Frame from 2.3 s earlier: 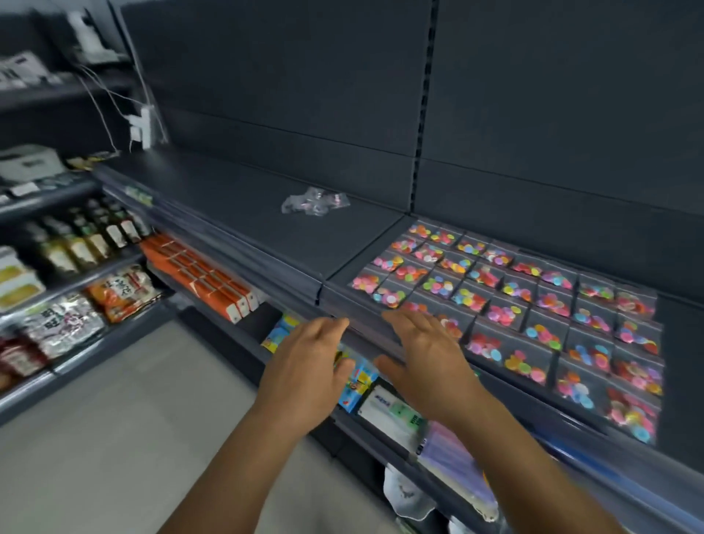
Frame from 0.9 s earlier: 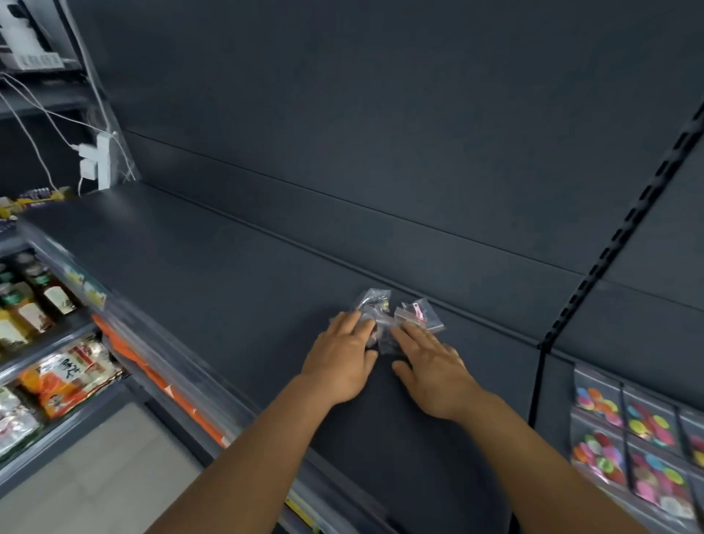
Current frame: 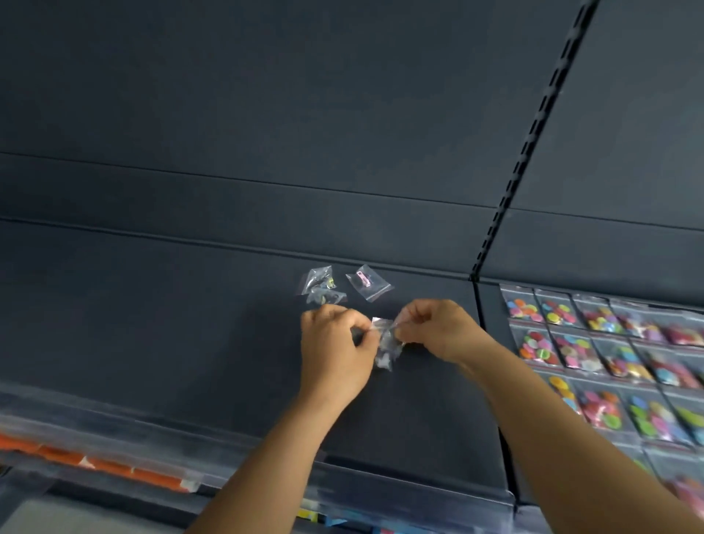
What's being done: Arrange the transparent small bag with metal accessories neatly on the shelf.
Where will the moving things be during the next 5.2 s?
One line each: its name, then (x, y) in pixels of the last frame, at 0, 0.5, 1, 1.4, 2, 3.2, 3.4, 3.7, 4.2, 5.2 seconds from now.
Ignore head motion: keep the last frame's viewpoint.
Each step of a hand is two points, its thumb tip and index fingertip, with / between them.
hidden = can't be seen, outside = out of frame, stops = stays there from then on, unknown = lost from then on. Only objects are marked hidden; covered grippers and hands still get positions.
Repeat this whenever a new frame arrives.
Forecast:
small clear bag of metal accessories: (382, 341) (525, 343) outside outside outside outside outside outside outside outside
small clear bag of metal accessories: (392, 340) (559, 338) outside outside outside outside outside outside outside outside
left hand: (372, 328)/(372, 332) (509, 316)/(521, 317) outside outside outside outside outside outside outside outside
right hand: (396, 334)/(396, 330) (538, 339)/(548, 334) outside outside outside outside outside outside outside outside

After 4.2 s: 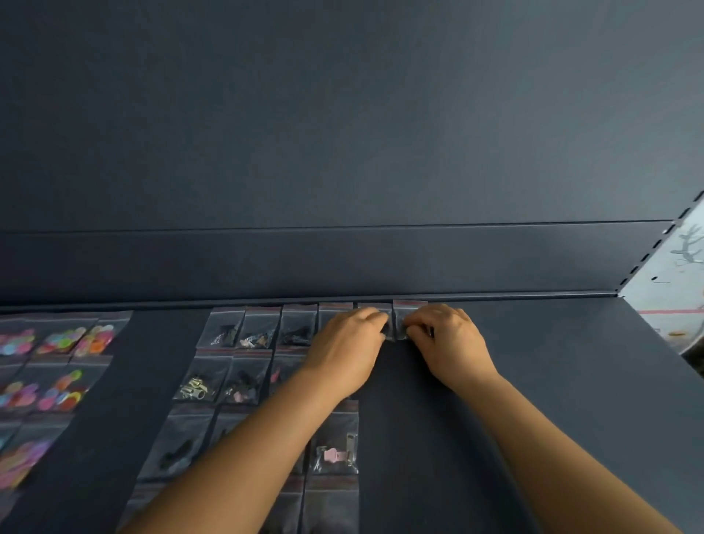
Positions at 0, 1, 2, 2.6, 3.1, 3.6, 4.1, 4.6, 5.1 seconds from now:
left hand: (382, 328)/(385, 312) (245, 376)/(228, 324) outside outside outside outside outside outside outside
right hand: (415, 324)/(405, 328) (267, 373)/(278, 314) outside outside outside outside outside outside outside

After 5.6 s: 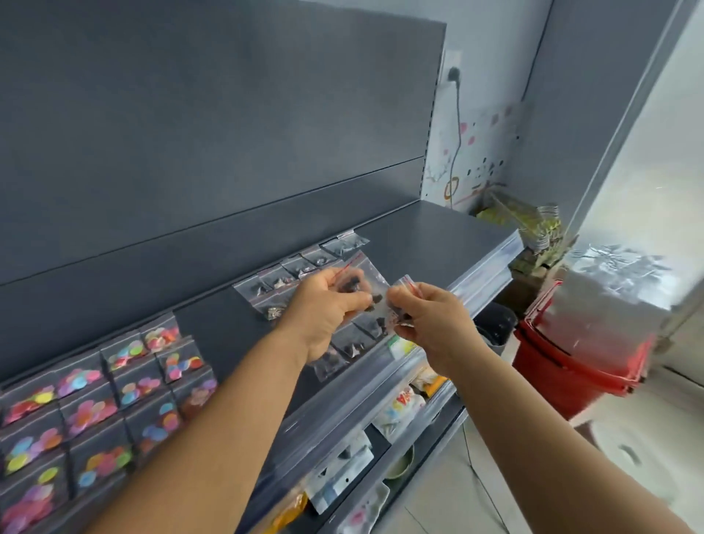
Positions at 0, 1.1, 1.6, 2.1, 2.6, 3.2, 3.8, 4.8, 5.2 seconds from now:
small clear bag of metal accessories: (361, 279) (415, 223) (378, 234) (366, 255) (360, 255) (361, 258) hidden hidden hidden
small clear bag of metal accessories: (403, 302) (424, 214) (391, 226) (378, 254) stops
left hand: (369, 300)/(366, 277) (414, 208)/(414, 206) (369, 228)/(371, 225) (357, 247)/(351, 239) (369, 256)/(360, 259) (365, 258)/(355, 259) (340, 272)/(311, 252) outside unknown
right hand: (386, 289)/(385, 297) (424, 201)/(422, 202) (393, 220)/(397, 223) (382, 242)/(373, 237) (377, 248)/(371, 253) (377, 253)/(370, 256) (354, 269)/(333, 242) outside outside

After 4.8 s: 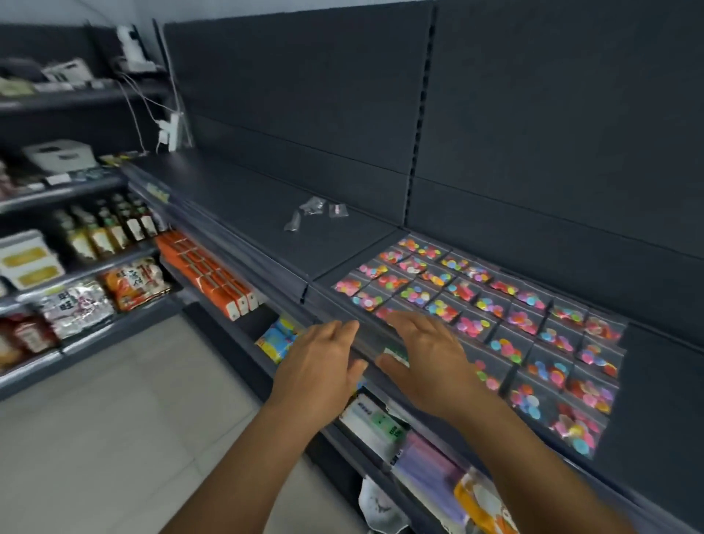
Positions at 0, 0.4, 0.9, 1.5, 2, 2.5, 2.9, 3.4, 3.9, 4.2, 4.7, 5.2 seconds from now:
small clear bag of metal accessories: (294, 221) (294, 221) (294, 221) (313, 215) (313, 219) (337, 207) (402, 225) (569, 345) outside outside outside outside
small clear bag with pink metal accessory: (338, 210) (338, 210) (338, 210) (331, 206) (336, 219) (350, 211) (414, 235) (587, 370) outside outside outside outside
left hand: (366, 351)/(356, 306) (311, 275)/(305, 247) (302, 232)/(296, 220) (306, 214)/(311, 207) (308, 223)/(304, 222) (339, 201)/(338, 209) (410, 216)/(409, 223) (586, 339)/(585, 354) outside outside outside outside
right hand: (374, 350)/(387, 304) (320, 274)/(330, 246) (316, 230)/(326, 214) (321, 218)/(325, 221) (332, 222)/(339, 226) (357, 204)/(352, 205) (427, 223)/(417, 232) (627, 353)/(604, 370) outside outside outside outside

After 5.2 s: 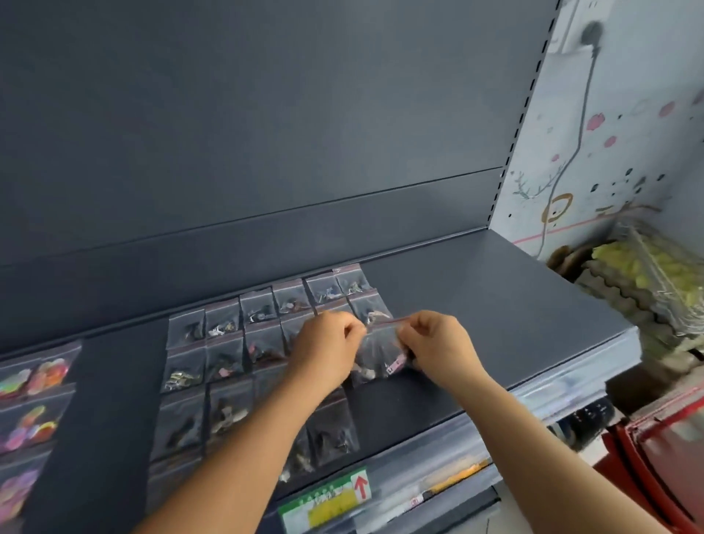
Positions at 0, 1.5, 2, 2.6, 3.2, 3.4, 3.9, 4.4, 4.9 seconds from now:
left hand: (360, 326)/(364, 340) (284, 395)/(256, 351) outside unknown
right hand: (403, 329)/(397, 335) (313, 389)/(306, 334) outside unknown

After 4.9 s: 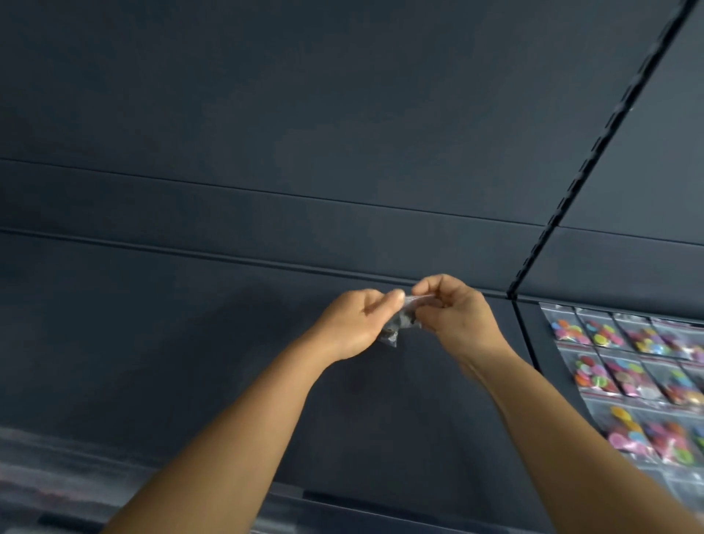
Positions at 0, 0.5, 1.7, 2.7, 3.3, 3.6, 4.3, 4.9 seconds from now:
small clear bag of metal accessories: (393, 322) (401, 309) (565, 326) outside outside outside outside outside
small clear bag of metal accessories: (409, 313) (409, 326) (599, 335) outside outside outside outside outside
left hand: (400, 292)/(388, 319) (396, 301)/(402, 302) (565, 352)/(579, 332) outside outside outside outside outside
right hand: (422, 316)/(413, 298) (407, 316)/(413, 295) (590, 321)/(586, 333) outside outside outside outside outside

